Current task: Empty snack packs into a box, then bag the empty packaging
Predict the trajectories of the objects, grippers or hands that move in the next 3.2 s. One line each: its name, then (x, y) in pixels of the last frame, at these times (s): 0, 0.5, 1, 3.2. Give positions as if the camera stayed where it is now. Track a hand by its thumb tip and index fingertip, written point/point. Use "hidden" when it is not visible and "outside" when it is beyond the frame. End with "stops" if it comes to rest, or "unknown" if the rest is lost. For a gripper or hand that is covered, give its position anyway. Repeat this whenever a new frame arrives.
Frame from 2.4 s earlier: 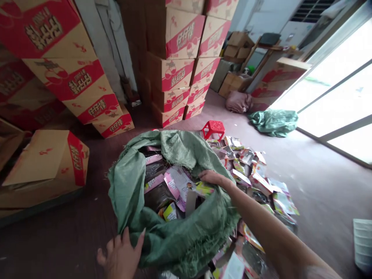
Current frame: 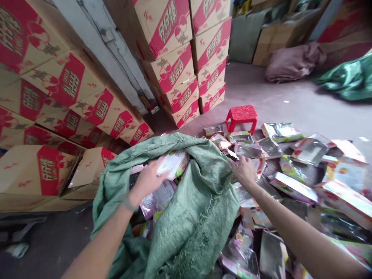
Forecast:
large green woven sack: (171, 208) (156, 202) (176, 200) (176, 200)
left hand: (168, 171)/(165, 160) (154, 225)/(148, 212) outside outside
right hand: (228, 159)/(233, 156) (203, 202)/(202, 185) outside outside

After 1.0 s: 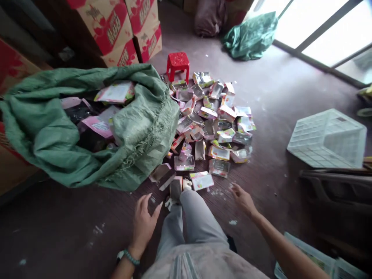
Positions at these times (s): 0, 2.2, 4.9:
empty pink passion fruit snack pack: (176, 188) (193, 192) hidden
empty green and pink snack pack: (202, 181) (220, 172) (114, 121)
left hand: (159, 203)/(151, 193) (185, 184)/(183, 184) unknown
right hand: (231, 188)/(230, 184) (221, 173)/(223, 171) (114, 124)/(132, 117)

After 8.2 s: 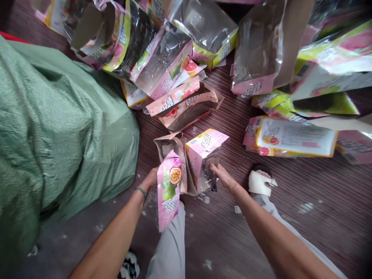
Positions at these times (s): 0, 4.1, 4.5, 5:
large green woven sack: (58, 143) (58, 143) (43, 173) (24, 210)

